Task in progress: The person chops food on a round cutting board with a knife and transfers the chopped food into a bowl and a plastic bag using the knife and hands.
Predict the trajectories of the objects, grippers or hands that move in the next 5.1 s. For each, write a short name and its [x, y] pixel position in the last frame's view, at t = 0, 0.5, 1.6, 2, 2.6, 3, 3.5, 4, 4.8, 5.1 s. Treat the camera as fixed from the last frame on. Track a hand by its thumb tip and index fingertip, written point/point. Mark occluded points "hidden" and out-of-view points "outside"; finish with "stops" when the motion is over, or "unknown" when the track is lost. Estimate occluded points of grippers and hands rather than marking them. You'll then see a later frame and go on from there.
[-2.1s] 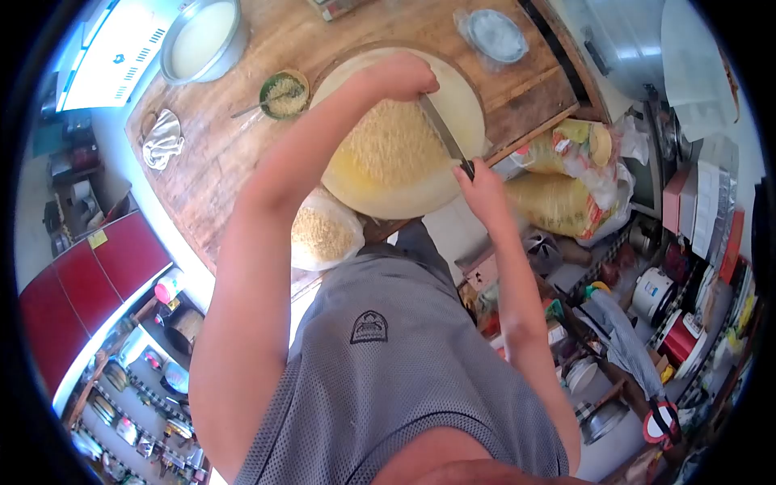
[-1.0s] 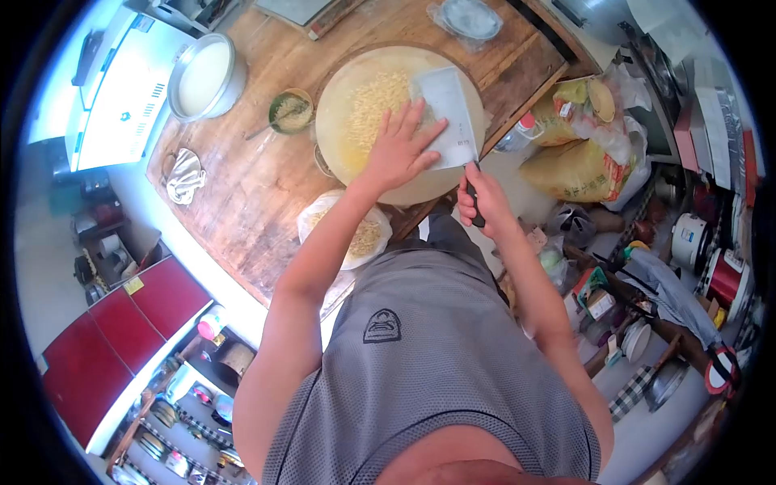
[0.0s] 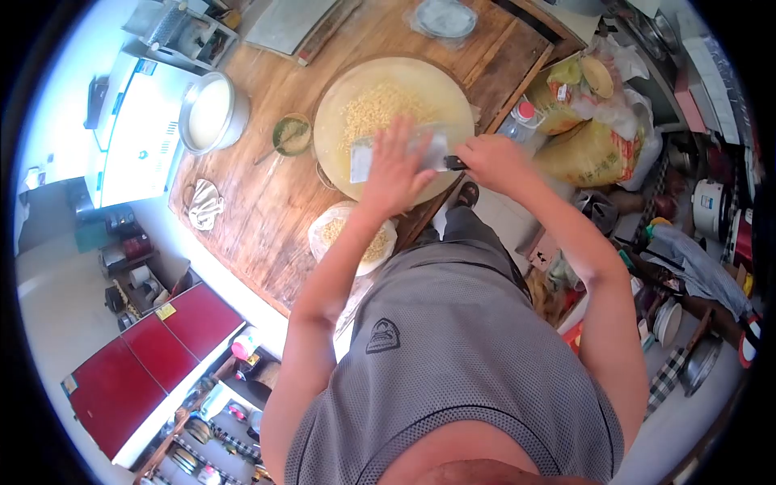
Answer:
cleaver with black handle: [418, 158] [462, 134] [441, 166] [442, 181] [395, 291] [382, 300] [416, 286] [409, 276] [445, 194] [468, 143]
pile of chopped yellow food: [381, 114] [381, 114] [397, 132] [405, 142] [373, 232] [382, 114] stops
left hand: [432, 167]/[423, 126] [435, 149]/[415, 115] [417, 144]/[378, 135] [427, 151]/[384, 143] [395, 252]/[345, 240] [375, 233]/[339, 220] [346, 227]/[331, 212] [376, 237]/[350, 219] [346, 233]/[341, 224] [342, 220]/[338, 210]
right hand: [468, 167]/[468, 156] [511, 139]/[511, 132] [453, 194]/[461, 199] [454, 208]/[460, 212] [404, 308]/[411, 311] [389, 316]/[395, 318] [448, 308]/[451, 306] [437, 285]/[439, 283] [487, 214]/[488, 212] [502, 174]/[503, 174]

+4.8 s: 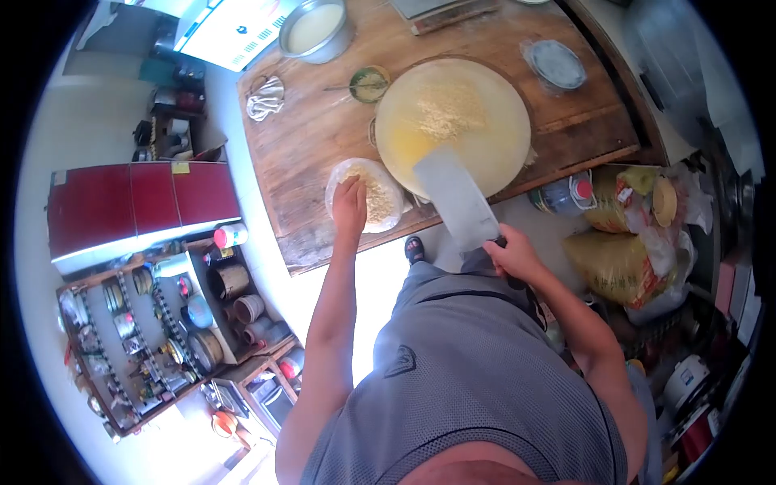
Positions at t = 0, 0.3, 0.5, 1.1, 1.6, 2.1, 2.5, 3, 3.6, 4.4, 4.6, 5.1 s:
cleaver with black handle: [458, 202] [506, 176] [531, 169] [489, 177] [470, 178] [468, 145] [467, 168] [452, 153] stops
clear plastic bag of chopped food: [366, 195] [366, 195] [366, 195] [366, 195] [366, 195] [366, 195] [366, 195] [366, 195] [363, 194] [264, 138] [269, 133] [272, 132]
left hand: [361, 188]/[363, 178] [364, 173]/[366, 164] [388, 150]/[391, 140] [370, 130]/[384, 113] [415, 113]/[430, 98] [438, 153]/[438, 138] [336, 200]/[331, 191] [327, 195]/[314, 190] [330, 188]/[334, 186] [242, 151]/[248, 149] [246, 146]/[250, 145] [231, 155]/[226, 149]
right hand: [484, 244]/[487, 244] [521, 220]/[522, 222] [539, 211]/[541, 215] [526, 223]/[523, 205] [508, 231]/[505, 205] [509, 197]/[505, 175] [505, 209]/[501, 185] [473, 194]/[473, 177] [395, 199]/[397, 209] [271, 113]/[279, 121] [278, 109]/[290, 115] [370, 94]/[368, 106]

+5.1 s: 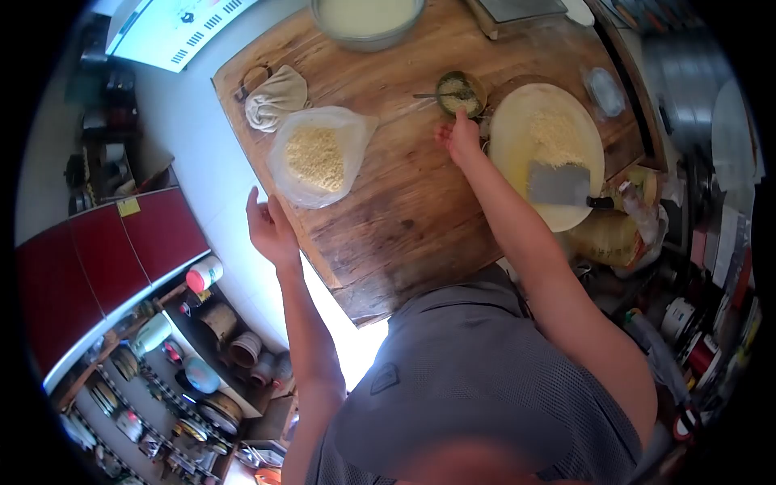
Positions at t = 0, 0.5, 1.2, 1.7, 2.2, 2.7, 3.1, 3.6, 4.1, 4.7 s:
cleaver with black handle: [561, 187] [561, 187] [561, 187] [551, 181] [585, 191] [601, 187] [591, 178] [557, 210] [504, 275] [539, 270]
small green bowl with spoon: [460, 95] [433, 162] [472, 228] stops
pile of chopped yellow food: [558, 139] [558, 139] [558, 139] [558, 139] [558, 139] [558, 139] [558, 143] [557, 179] [486, 236] [564, 135]
left hand: [273, 199]/[255, 188] [382, 241]/[374, 224] [440, 254]/[434, 247] [482, 273]/[474, 261] [601, 209]/[602, 183] [554, 158]/[540, 133] [551, 136]/[538, 120] [564, 179]/[554, 168] [508, 241]/[473, 229] [444, 209]/[447, 203]
right hand: [458, 107]/[449, 118] [440, 179]/[432, 183] [501, 248]/[502, 261] [596, 207]/[598, 203] [615, 214]/[616, 210] [632, 227]/[634, 222] [603, 213]/[600, 222] [569, 245]/[568, 252] [513, 309]/[518, 315] [556, 307]/[557, 311]

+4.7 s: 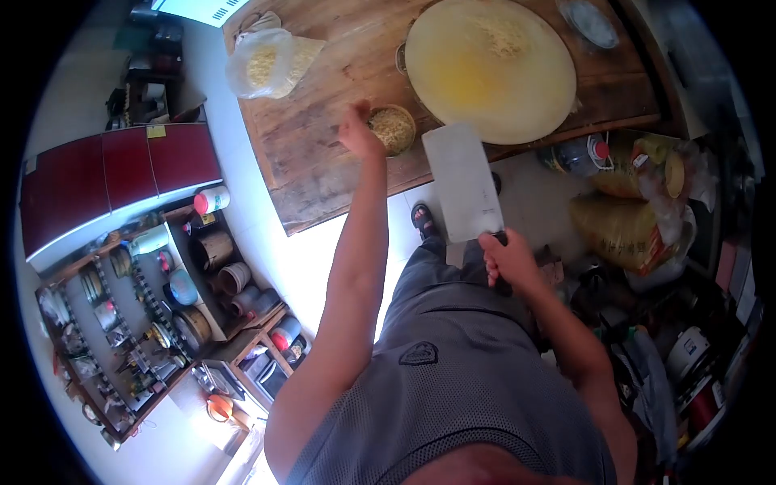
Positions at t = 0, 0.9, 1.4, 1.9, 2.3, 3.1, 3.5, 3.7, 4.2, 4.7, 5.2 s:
cleaver with black handle: [464, 186] [546, 46] [523, 92] [493, 116] [423, 162] [457, 172] [456, 164] [430, 181] [403, 191] [392, 174] [398, 164]
pile of chopped yellow food: [502, 35] [507, 40] [502, 84] [478, 81] [401, 119] [395, 126] stops
left hand: [354, 104]/[364, 103] [500, 15]/[495, 6] [498, 72]/[488, 57] [497, 80]/[474, 57] [419, 116]/[402, 102] [419, 133]/[410, 99] [365, 104]/[380, 95] [346, 100]/[357, 100] [345, 96]/[373, 90] [337, 116]/[369, 104] [337, 146]/[365, 136]
right hand: [481, 236]/[486, 246] [571, 79]/[577, 93] [552, 132]/[556, 142] [493, 154]/[497, 168] [426, 206]/[433, 217] [457, 228]/[461, 243] [462, 225]/[467, 236] [455, 238]/[463, 223] [436, 249]/[441, 226] [426, 232]/[431, 215] [435, 220]/[441, 208]

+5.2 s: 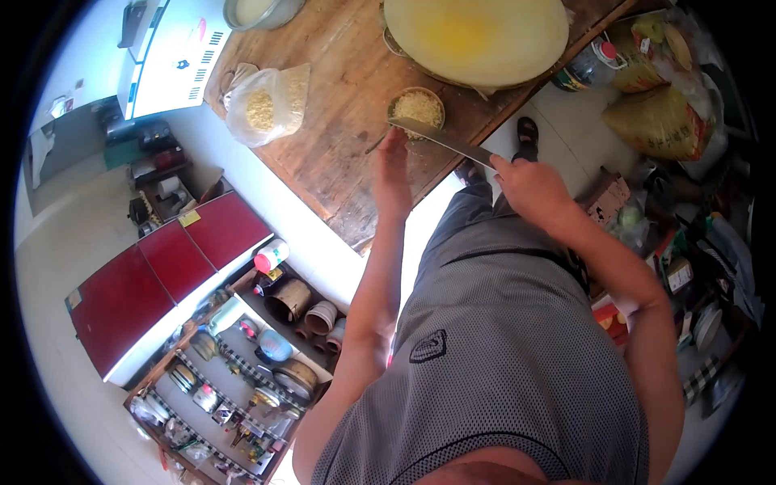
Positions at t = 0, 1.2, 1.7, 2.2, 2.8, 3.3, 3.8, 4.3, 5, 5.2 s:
cleaver with black handle: [441, 141] [475, 146] [501, 124] [584, 25] [582, 12] [581, 13] [527, 28] outside [458, 18] outside
left hand: [374, 149]/[396, 129] [488, 151]/[487, 115] [413, 117]/[415, 109] [412, 153]/[404, 147] [418, 144]/[404, 137] [417, 144]/[404, 138] [419, 141]/[407, 134] [422, 142]/[408, 137] [436, 153]/[430, 152] [444, 153]/[438, 153]
right hand: [502, 179]/[502, 165] [514, 177]/[519, 166] [565, 173]/[565, 154] [601, 66]/[605, 79] [605, 45]/[612, 59] [605, 46]/[612, 58] [565, 60]/[571, 66] [551, 1]/[563, 9] [507, 20]/[516, 14] outside

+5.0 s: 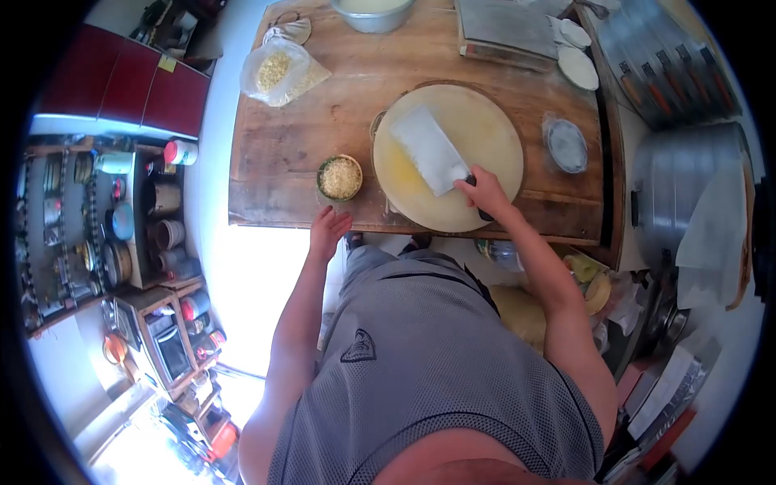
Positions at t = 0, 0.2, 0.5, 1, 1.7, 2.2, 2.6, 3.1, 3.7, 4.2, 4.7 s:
cleaver with black handle: [430, 152] [452, 132] [462, 105] [415, 165] [484, 204] [361, 165] [350, 186] [357, 224] [348, 233] [343, 235] [333, 233]
left hand: [331, 211]/[330, 206] [334, 216]/[334, 211] [330, 232]/[331, 226] [330, 233]/[334, 227] [310, 194]/[317, 188] [292, 185]/[302, 164] [317, 213]/[335, 192] [338, 192]/[347, 163] [333, 205]/[341, 170] [334, 187]/[337, 153] [336, 262]/[357, 235]
right hand: [456, 183]/[468, 184] [473, 166]/[484, 169] [479, 134]/[489, 138] [453, 182]/[458, 177] [472, 237]/[473, 245] [355, 200]/[359, 213] [343, 221]/[349, 231] [351, 263]/[360, 270] [343, 274]/[353, 278] [336, 286]/[350, 288] [340, 284]/[340, 277]

